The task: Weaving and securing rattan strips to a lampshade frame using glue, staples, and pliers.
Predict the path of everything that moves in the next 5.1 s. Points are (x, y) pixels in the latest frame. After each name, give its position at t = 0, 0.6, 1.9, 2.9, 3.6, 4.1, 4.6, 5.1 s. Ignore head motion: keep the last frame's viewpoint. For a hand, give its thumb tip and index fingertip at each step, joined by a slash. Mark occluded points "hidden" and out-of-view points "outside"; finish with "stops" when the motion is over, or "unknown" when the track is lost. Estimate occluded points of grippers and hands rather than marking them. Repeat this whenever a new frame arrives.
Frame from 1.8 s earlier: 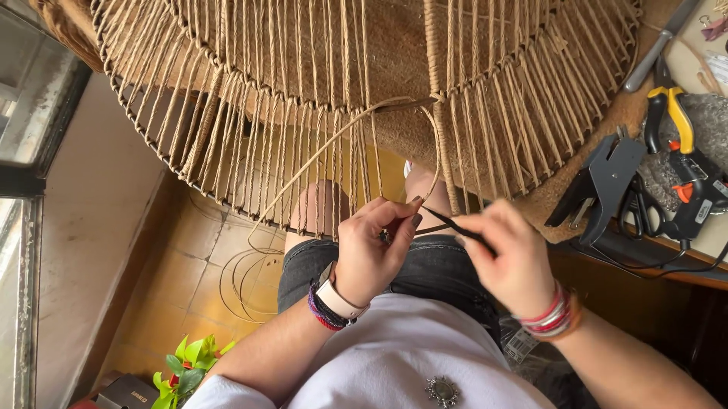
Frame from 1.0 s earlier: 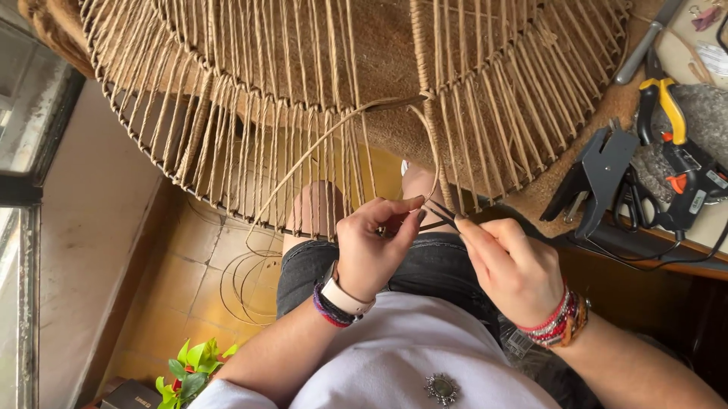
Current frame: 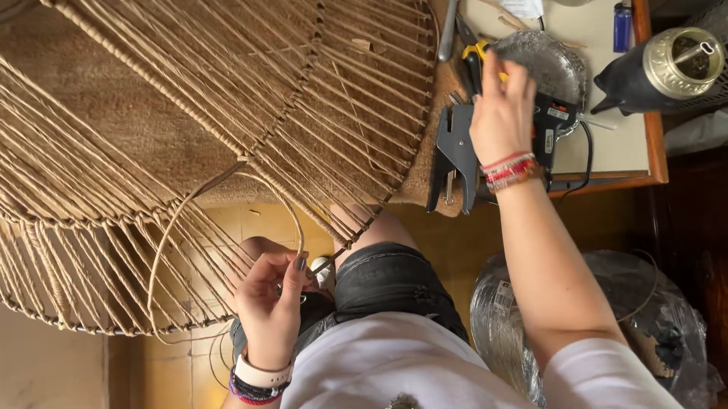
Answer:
gray plier stapler: (455, 153) (457, 145) (358, 260) (332, 274) (345, 269) (343, 270) (443, 177) (450, 131)
long rattan strip: (193, 193) (187, 203) (177, 215) (155, 226) (159, 222) (165, 217) (181, 204) (192, 195)
left hand: (299, 263)/(301, 263) (287, 278)/(272, 252) (256, 291)/(279, 302) (239, 294)/(256, 305) (243, 293)/(262, 300) (247, 288)/(267, 296) (282, 268)/(279, 235) (302, 264)/(294, 240)
right hand: (478, 95)/(489, 51) (431, 198)/(495, 142) (355, 283)/(354, 266) (330, 288)/(328, 264) (340, 272)/(349, 269) (343, 288)/(342, 271) (435, 221)/(456, 173) (438, 170)/(474, 132)

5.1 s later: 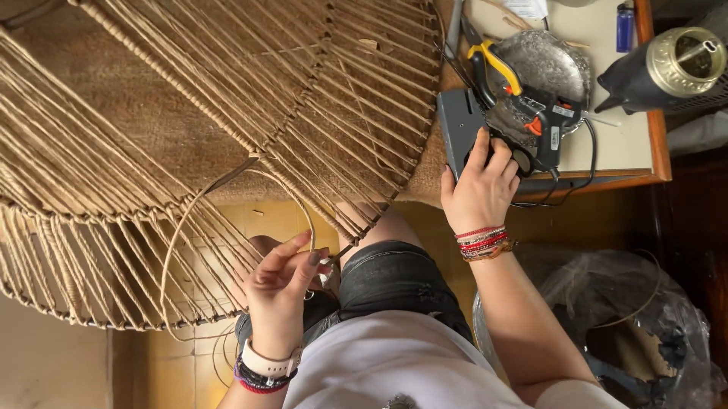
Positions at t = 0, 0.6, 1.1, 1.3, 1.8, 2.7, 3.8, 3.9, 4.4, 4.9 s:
yellow and black pliers: (483, 55) (483, 55) (509, 7) (518, 24) (374, 248) (360, 253) (463, 190) (481, 185) (499, 185) (515, 79)
long rattan strip: (207, 191) (205, 195) (208, 198) (216, 193) (222, 189) (217, 194) (203, 190) stops
left hand: (315, 261)/(306, 238) (318, 255)/(314, 244) (316, 251)/(313, 240) (322, 252)/(316, 241) (316, 262)/(308, 254) (307, 266)/(304, 258) (435, 272)/(435, 262) (450, 269)/(441, 246) (465, 261)/(460, 255) (439, 165)/(461, 179)
right hand: (449, 169)/(485, 132) (490, 90)/(505, 68) (516, 31)/(520, 13) (496, 51)/(481, 30) (383, 272)/(366, 243) (374, 267)/(350, 245) (466, 202)/(442, 195) (488, 194)/(459, 187) (503, 197)/(473, 189) (504, 119)/(513, 84)

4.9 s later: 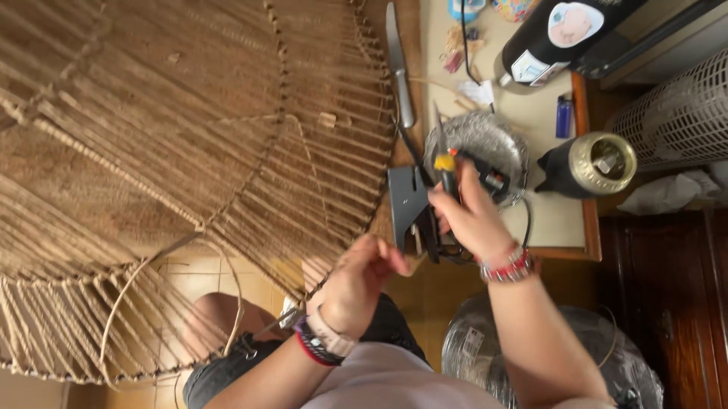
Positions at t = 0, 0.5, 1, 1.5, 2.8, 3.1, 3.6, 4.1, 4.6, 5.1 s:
yellow and black pliers: (445, 162) (446, 82) (450, 88) stops
black hot glue gun: (487, 177) (487, 177) (487, 177) (487, 177) (477, 174) (488, 181) (503, 231) (484, 276) (484, 274) (475, 280)
woven lampshade frame: (182, 176) (155, 172) (149, 171) (145, 168) (175, 200) stops
left hand: (371, 238)/(388, 254) (332, 270)/(350, 259) (345, 299)/(321, 318) (343, 329)/(356, 250) (407, 247)/(413, 250) (401, 247)/(408, 248) (404, 235)/(409, 239) (393, 242)/(403, 253) (397, 249)/(397, 260) (400, 249)/(402, 265)
right hand: (434, 197)/(446, 164) (440, 114)/(459, 84) (373, 244)/(363, 218) (339, 169)/(351, 121) (468, 203)/(501, 193) (482, 220)/(498, 195) (511, 259)/(510, 221) (501, 307)/(511, 259) (490, 292)/(471, 275) (485, 288)/(479, 298)

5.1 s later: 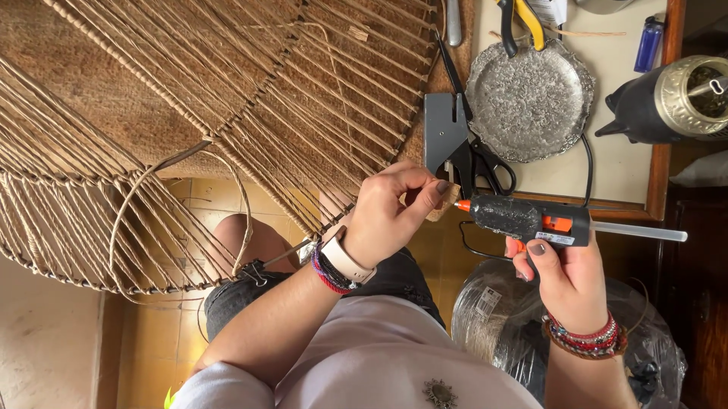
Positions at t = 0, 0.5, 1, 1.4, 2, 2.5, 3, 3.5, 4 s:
black hot glue gun: (529, 222) (531, 220) (543, 212) (550, 196) (552, 119) (422, 197) stops
small tan paper piece: (450, 193) (453, 193) (457, 196) (462, 199) (368, 227) (216, 243) (250, 238) (244, 244) (246, 243)
left hand: (440, 184)/(439, 203) (445, 184)/(442, 211) (451, 188)/(448, 207) (456, 189)/(450, 210) (354, 225)/(371, 227) (199, 247)/(221, 251) (237, 233)/(249, 236) (232, 239)/(245, 244) (230, 243)/(248, 246)
right hand: (532, 236)/(521, 248) (530, 231)/(515, 253) (538, 226)/(523, 246) (548, 210)/(529, 209) (563, 134)/(570, 147) (362, 240)/(340, 223) (248, 258)/(251, 277) (246, 258)/(255, 282) (245, 257)/(255, 283)

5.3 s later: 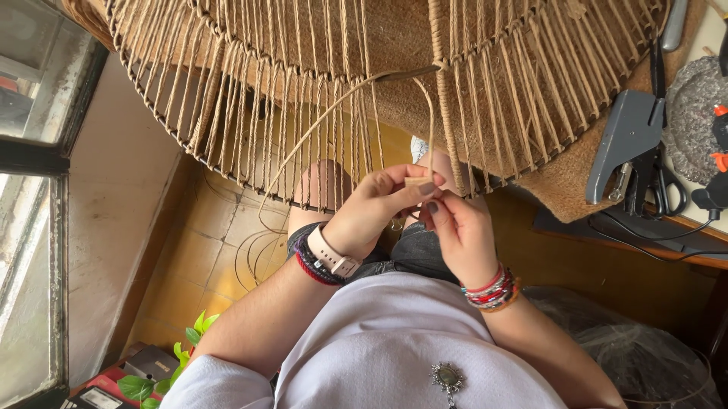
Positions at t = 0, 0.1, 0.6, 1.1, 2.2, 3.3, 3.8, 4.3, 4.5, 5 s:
long rattan strip: (373, 80) (371, 78) (368, 80) (364, 82) (366, 79) (344, 55) (364, 72) (370, 74) (375, 73) (367, 77)
small tan paper piece: (421, 183) (422, 186) (432, 193) (440, 199) (415, 194) (441, 207) (446, 233) (457, 225) (468, 219) (466, 193)
left hand: (438, 187)/(442, 183) (438, 188)/(446, 188) (423, 203)/(426, 201) (396, 203)/(431, 157) (424, 209)/(414, 202) (451, 218)/(445, 210) (459, 245)/(455, 228) (459, 240)/(453, 211) (467, 237)/(463, 213) (463, 211)/(461, 192)
right hand: (432, 195)/(427, 220) (431, 207)/(429, 227) (440, 161)/(438, 182) (461, 183)/(452, 178) (428, 204)/(437, 206) (456, 237)/(456, 251) (457, 219)/(463, 217) (471, 221)/(477, 229) (488, 217)/(490, 223) (588, 190)/(587, 178)

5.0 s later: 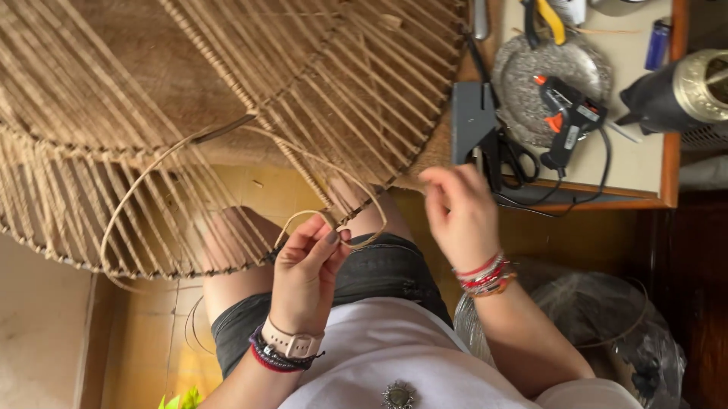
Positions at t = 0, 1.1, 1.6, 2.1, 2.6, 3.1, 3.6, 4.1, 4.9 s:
black-handled scissors: (512, 156) (518, 161) (533, 165) (410, 182) (316, 199) (342, 188) (380, 254) (374, 254) (374, 257)
small tan paper piece: (331, 219) (333, 227) (331, 229) (329, 232) (324, 235) (341, 232) stops
left hand: (332, 237)/(326, 219) (335, 246)/(330, 237) (334, 249)/(330, 238) (331, 250)/(326, 239) (329, 247)/(326, 233) (340, 247)/(337, 230) (340, 241)/(337, 224) stops
right hand: (432, 186)/(425, 177) (520, 180)/(547, 172) (538, 193)/(551, 181) (428, 220)/(412, 193) (342, 237)/(324, 199) (346, 234)/(345, 202) (391, 298)/(392, 261) (382, 293)/(389, 267) (378, 292)/(389, 273)

